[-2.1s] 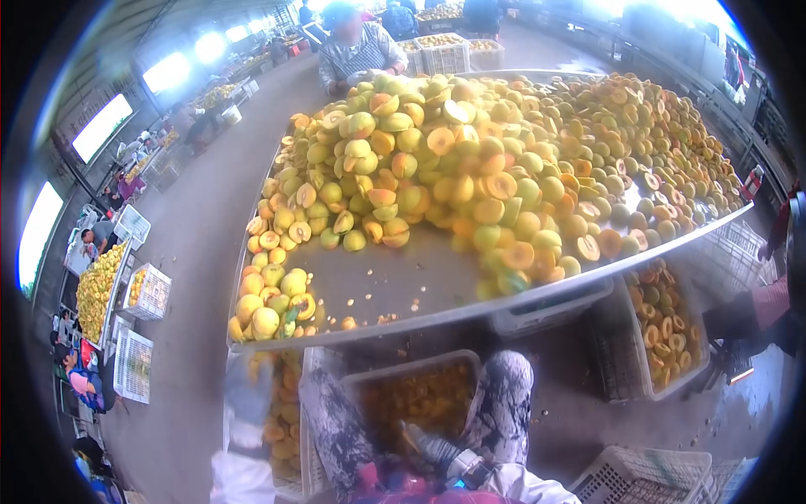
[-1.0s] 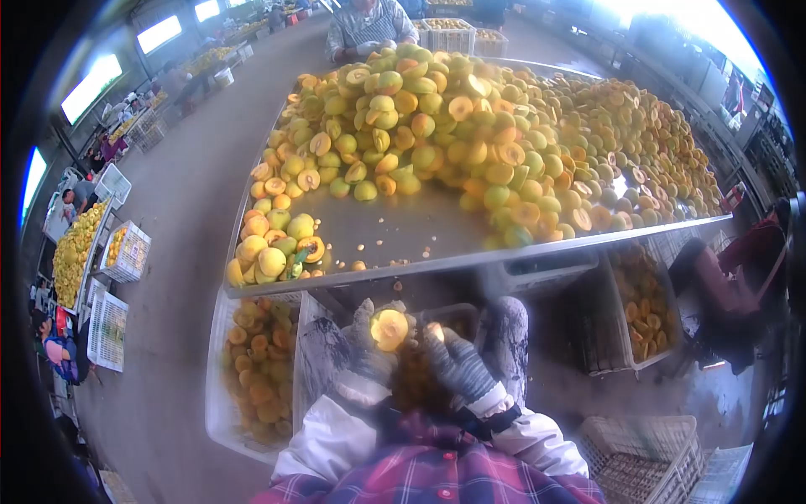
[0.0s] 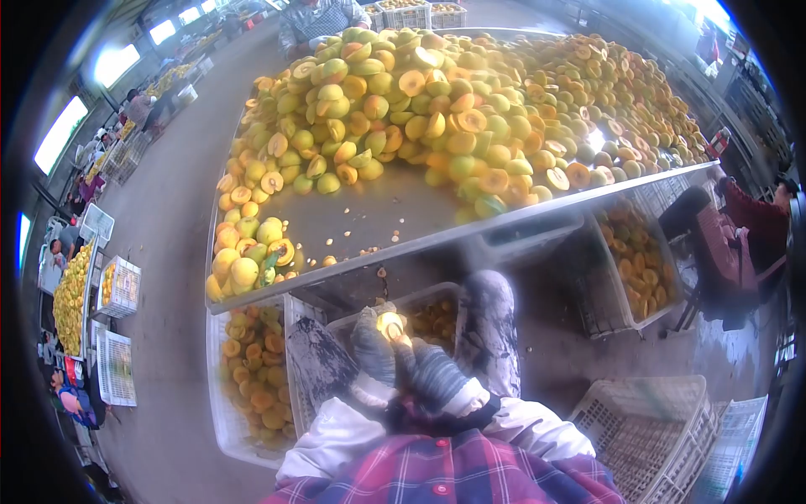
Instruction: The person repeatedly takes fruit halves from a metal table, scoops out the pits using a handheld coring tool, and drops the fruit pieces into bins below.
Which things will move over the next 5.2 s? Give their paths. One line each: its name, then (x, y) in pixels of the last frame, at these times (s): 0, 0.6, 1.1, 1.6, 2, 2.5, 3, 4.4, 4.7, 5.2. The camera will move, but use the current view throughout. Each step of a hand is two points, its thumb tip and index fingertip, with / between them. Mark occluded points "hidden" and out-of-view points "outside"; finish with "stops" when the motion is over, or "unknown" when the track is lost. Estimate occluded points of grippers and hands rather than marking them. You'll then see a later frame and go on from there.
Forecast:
metal coring tool: (397, 334) (412, 351) (383, 349) (397, 357) (383, 373) (405, 391) hidden hidden hidden hidden
yellow peach half: (388, 333) (396, 346) (379, 333) (391, 343) (375, 355) (302, 352) hidden hidden hidden hidden
batch of peach halves: (494, 174) (494, 174) (494, 174) (494, 174) (494, 174) (494, 174) (508, 173) (451, 168) (445, 176) (449, 160)
right hand: (405, 380)/(399, 336) (395, 378)/(395, 370) (386, 355)/(374, 355) (405, 357)/(386, 367) (387, 380)/(389, 385) (407, 400)/(406, 392) (552, 141)/(556, 148) (578, 155)/(580, 160) (527, 157)/(531, 168) (552, 118)/(557, 121)

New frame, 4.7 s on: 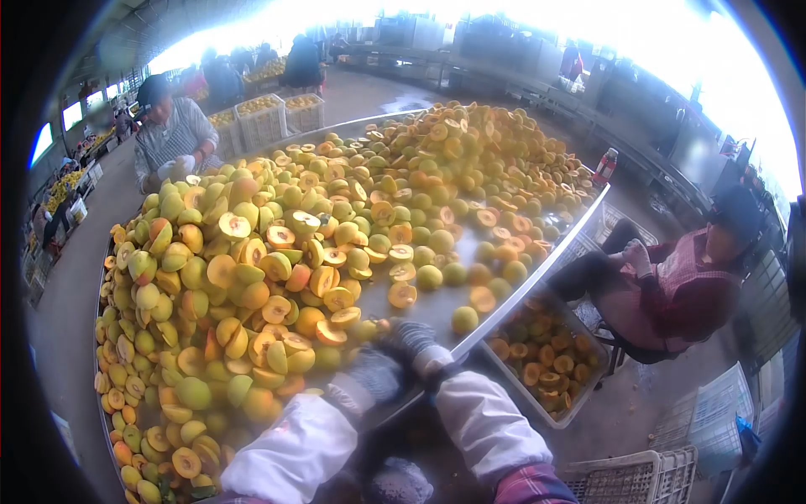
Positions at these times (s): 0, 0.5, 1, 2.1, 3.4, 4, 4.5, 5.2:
batch of peach halves: (296, 353) (293, 341) (278, 360) (298, 348) (305, 353) (313, 351) (296, 355) (277, 360)
left hand: (387, 368)/(382, 362) (313, 418)/(303, 411) (310, 415)/(300, 416) (273, 448)/(256, 416) (270, 444)/(249, 421) (272, 448)/(247, 423) unknown
right hand: (378, 322)/(388, 327) (404, 246)/(412, 245) (332, 319)/(342, 326) (372, 230)/(371, 231) (361, 289)/(369, 289) (385, 232)/(389, 226) unknown

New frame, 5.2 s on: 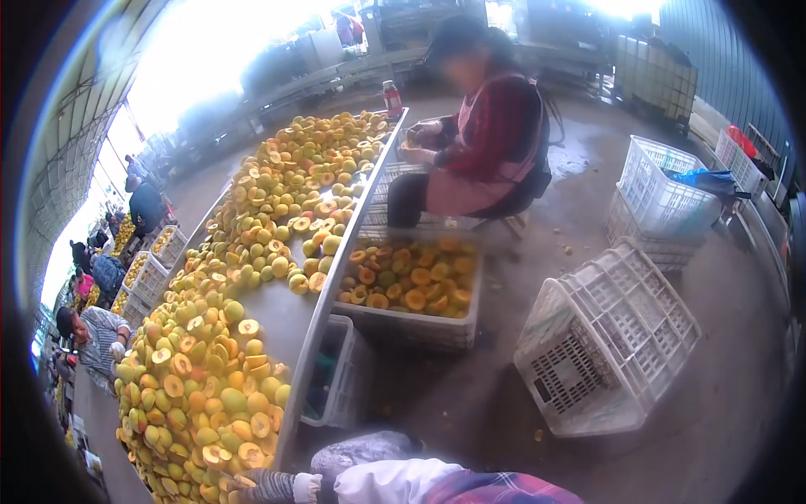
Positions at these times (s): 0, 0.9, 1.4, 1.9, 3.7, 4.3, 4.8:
metal coring tool: (239, 481) (317, 502) outside outside outside outside outside
left hand: (260, 471)/(248, 469) outside outside outside outside outside (229, 498)/(209, 489)
right hand: (236, 487)/(229, 479) outside outside outside outside outside outside

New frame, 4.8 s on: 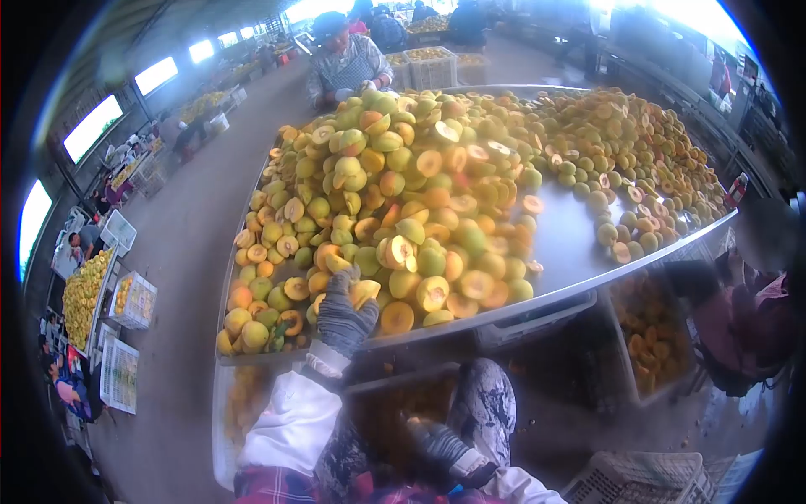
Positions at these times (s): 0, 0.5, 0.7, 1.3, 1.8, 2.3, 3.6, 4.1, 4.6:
metal coring tool: (411, 421) (384, 410) (383, 408) (394, 421) (415, 415) (412, 412) (393, 436) (398, 448) (425, 424)
yellow peach half: (364, 294) (366, 398) (372, 403) (388, 409) (400, 398) (414, 411) (391, 425) hidden hidden
left hand: (369, 302)/(358, 273) (362, 394)/(353, 378) (366, 401)/(361, 384) (367, 405)/(357, 389) (395, 378)/(398, 366) (423, 405)/(401, 385) (363, 388)/(397, 402) (228, 391)/(220, 389) (345, 303)/(331, 288)
right hand: (411, 422)/(405, 420) (392, 430)/(386, 412) (387, 425)/(386, 410) (395, 429)/(393, 407) (420, 414)/(393, 420) (406, 447)/(414, 418) (395, 451)/(391, 437) (404, 454)/(394, 448) (425, 431)/(416, 425)

